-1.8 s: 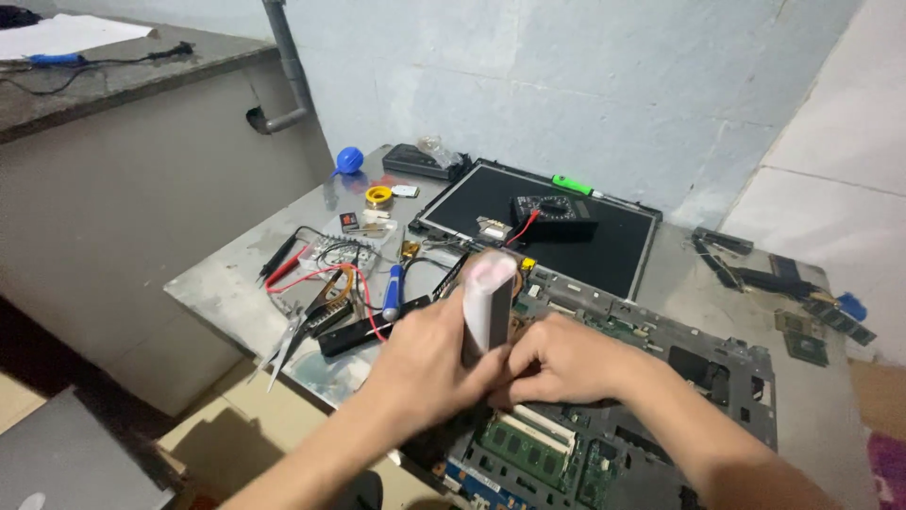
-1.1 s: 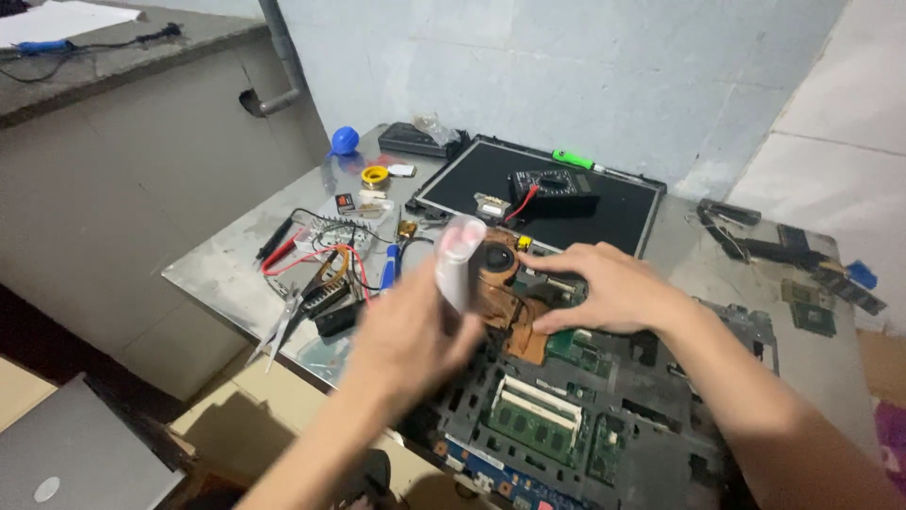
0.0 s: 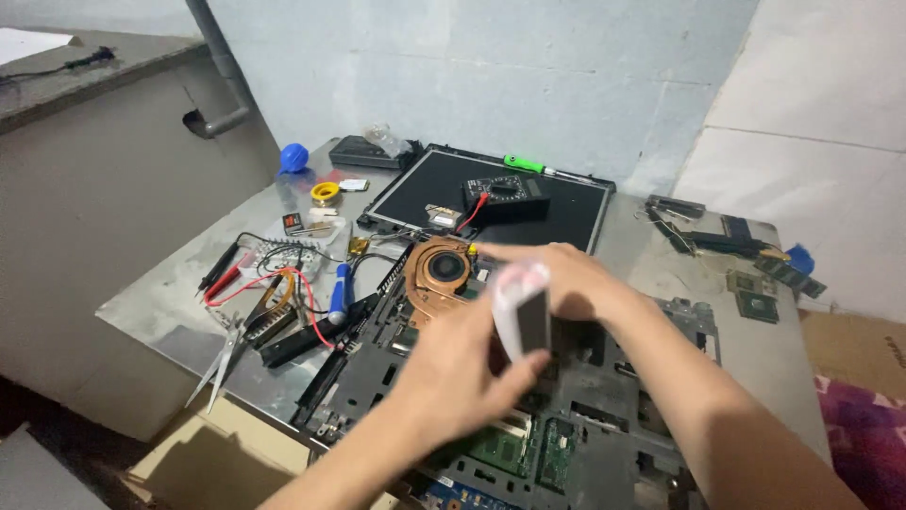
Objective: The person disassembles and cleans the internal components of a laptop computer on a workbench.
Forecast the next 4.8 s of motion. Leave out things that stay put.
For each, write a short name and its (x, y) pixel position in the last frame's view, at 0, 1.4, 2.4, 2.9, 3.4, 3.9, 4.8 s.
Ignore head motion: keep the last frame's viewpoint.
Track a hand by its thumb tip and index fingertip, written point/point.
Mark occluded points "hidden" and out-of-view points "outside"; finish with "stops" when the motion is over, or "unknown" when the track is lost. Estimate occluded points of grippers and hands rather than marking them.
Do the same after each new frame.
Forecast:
white and grey cleaning brush: (522, 315) (560, 287) (569, 231) (541, 240) (538, 255) (552, 247) (569, 300)
left hand: (528, 344)/(511, 278) (558, 320)/(536, 276) (587, 288)/(555, 236) (544, 300)/(524, 234) (547, 302)/(518, 245) (564, 297)/(528, 254) (568, 348)/(536, 284)
right hand: (524, 299)/(494, 261) (559, 281)/(550, 274) (566, 273)/(560, 266) (564, 278)/(559, 272) (569, 276)/(562, 273) (570, 275)/(557, 269) (574, 271)/(566, 269)

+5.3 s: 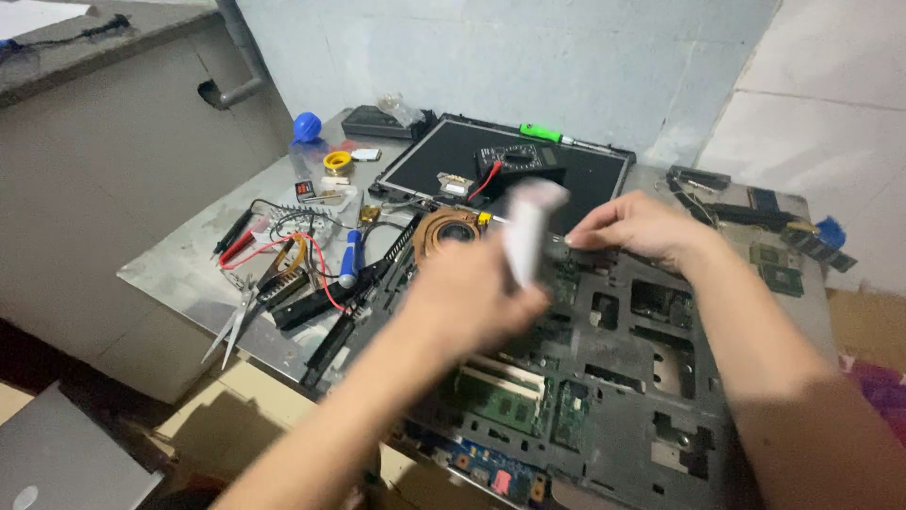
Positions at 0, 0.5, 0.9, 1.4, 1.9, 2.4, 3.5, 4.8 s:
white and grey cleaning brush: (527, 235) (527, 285) (551, 348) (590, 361) (608, 371) (593, 308) (569, 214) (431, 186)
left hand: (544, 291)/(513, 248) (531, 355)/(510, 287) (555, 407)/(545, 323) (608, 428)/(585, 349) (620, 429)/(583, 378) (620, 395)/(604, 313) (565, 261)/(539, 216) (454, 247)/(423, 203)

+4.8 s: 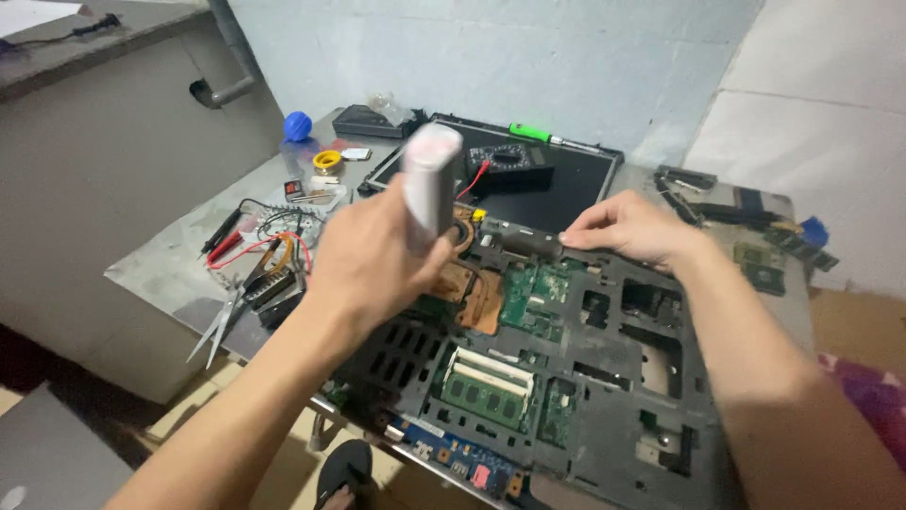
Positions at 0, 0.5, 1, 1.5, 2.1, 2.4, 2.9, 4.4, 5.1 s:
white and grey cleaning brush: (429, 184) (508, 160) (564, 213) (534, 246) (527, 201) (517, 204) (558, 240) (589, 234) (700, 192)
left hand: (452, 245)/(421, 201) (521, 248)/(468, 160) (436, 322)/(428, 270) (438, 326)/(433, 274) (432, 297)/(440, 276) (452, 317)/(453, 341) (457, 331)/(452, 270) (463, 341)/(454, 269) (462, 340)/(459, 270)
right hand: (572, 243)/(568, 242) (520, 278)/(503, 212) (520, 283)/(530, 235) (505, 301)/(520, 252) (494, 231)/(512, 185) (498, 228)/(519, 183) (524, 288)/(558, 204) (560, 276)/(590, 218) (639, 240)/(681, 195)

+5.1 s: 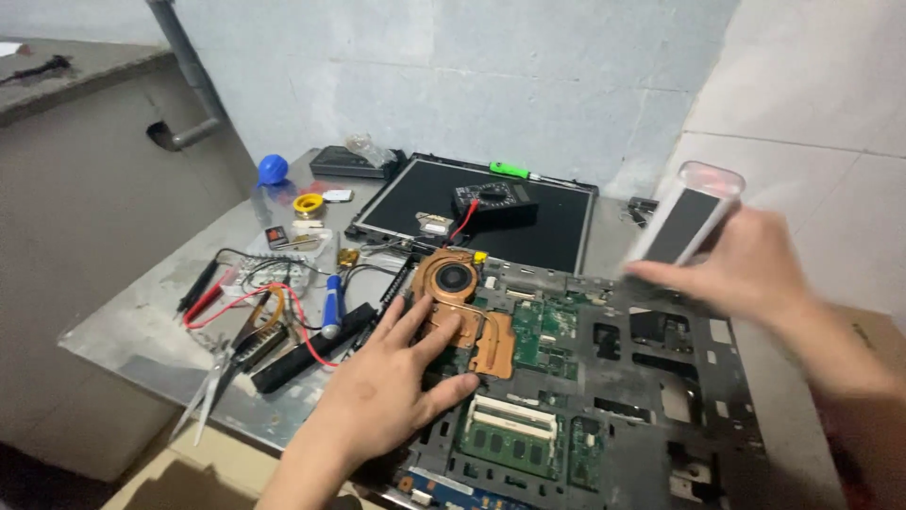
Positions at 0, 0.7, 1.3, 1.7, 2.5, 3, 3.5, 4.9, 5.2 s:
white and grey cleaning brush: (682, 224) (731, 246) (789, 260) (764, 284) (712, 300) (706, 330) (673, 394) (512, 373) (496, 400)
left hand: (471, 386)/(459, 311) (470, 388)/(455, 312) (471, 387)/(454, 317) (473, 389)/(458, 319) (474, 388)/(458, 319) (476, 389)/(464, 317) (474, 390)/(462, 318) outside/(493, 366) (497, 475)/(488, 413)
right hand: (630, 272)/(663, 226) (687, 288)/(723, 232) (724, 302)/(769, 266) (712, 331)/(738, 267) (667, 374)/(665, 299) (666, 412)/(659, 315) (656, 450)/(642, 364) (496, 368)/(519, 330) (481, 377)/(496, 322)

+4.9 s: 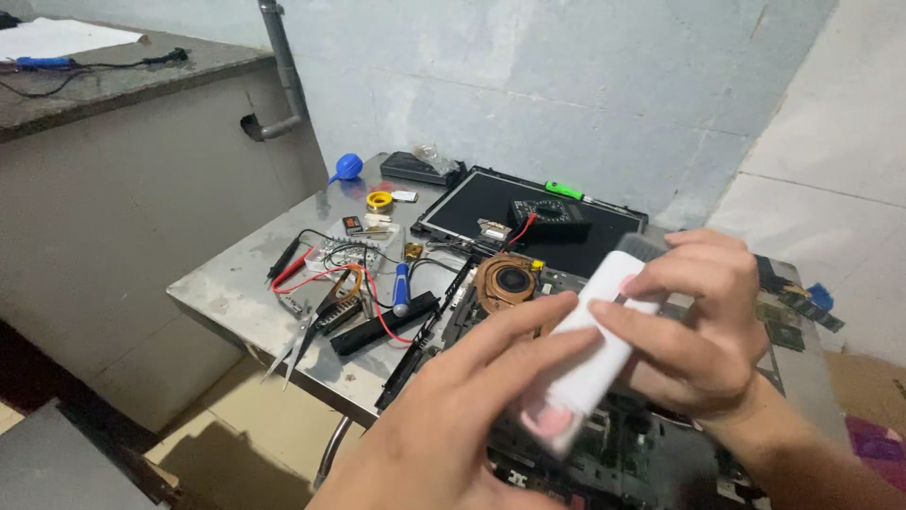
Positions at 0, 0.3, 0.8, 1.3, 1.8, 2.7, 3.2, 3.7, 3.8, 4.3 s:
white and grey cleaning brush: (592, 347) (569, 372) (553, 356) (557, 320) (563, 335) (585, 353) (569, 388) (579, 393) (580, 393) (575, 382)
left hand: (582, 507)/(591, 329) (576, 424)/(579, 368) (545, 405)/(525, 339) (524, 359)/(515, 341) (518, 362)/(523, 347) (532, 374)/(572, 341) (596, 473)/(548, 377) (606, 431)/(573, 378) (608, 430)/(588, 362) (611, 460)/(578, 364)
right hand: (566, 351)/(595, 318) (547, 361)/(569, 313) (552, 355)/(565, 312) (569, 325)/(561, 290) (564, 351)/(554, 307) (563, 372)/(568, 334) (551, 400)/(557, 346) (549, 418)/(557, 311) (556, 431)/(554, 315) (555, 404)/(571, 290)

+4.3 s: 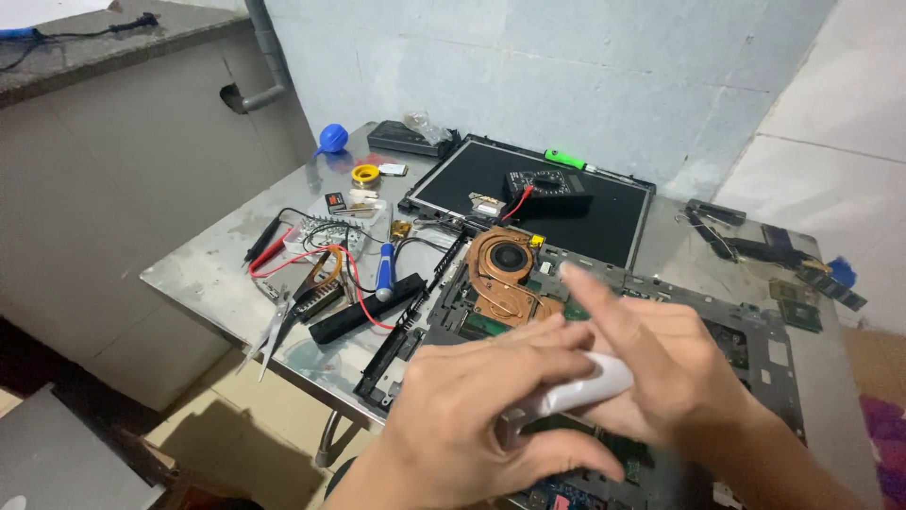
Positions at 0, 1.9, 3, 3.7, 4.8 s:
white and grey cleaning brush: (573, 385) (365, 419) (115, 203) (187, 281) (187, 281)
laptop motherboard frame with copper fan: (609, 297) (609, 297) (609, 297) (619, 345) (719, 260)
laptop bottom case: (389, 366) (389, 366) (389, 366) (389, 366) (574, 407)
left hand: (614, 471)/(578, 362) (390, 455)/(362, 378) (140, 248)/(85, 222) (328, 327)/(327, 308) (409, 365)/(422, 318)

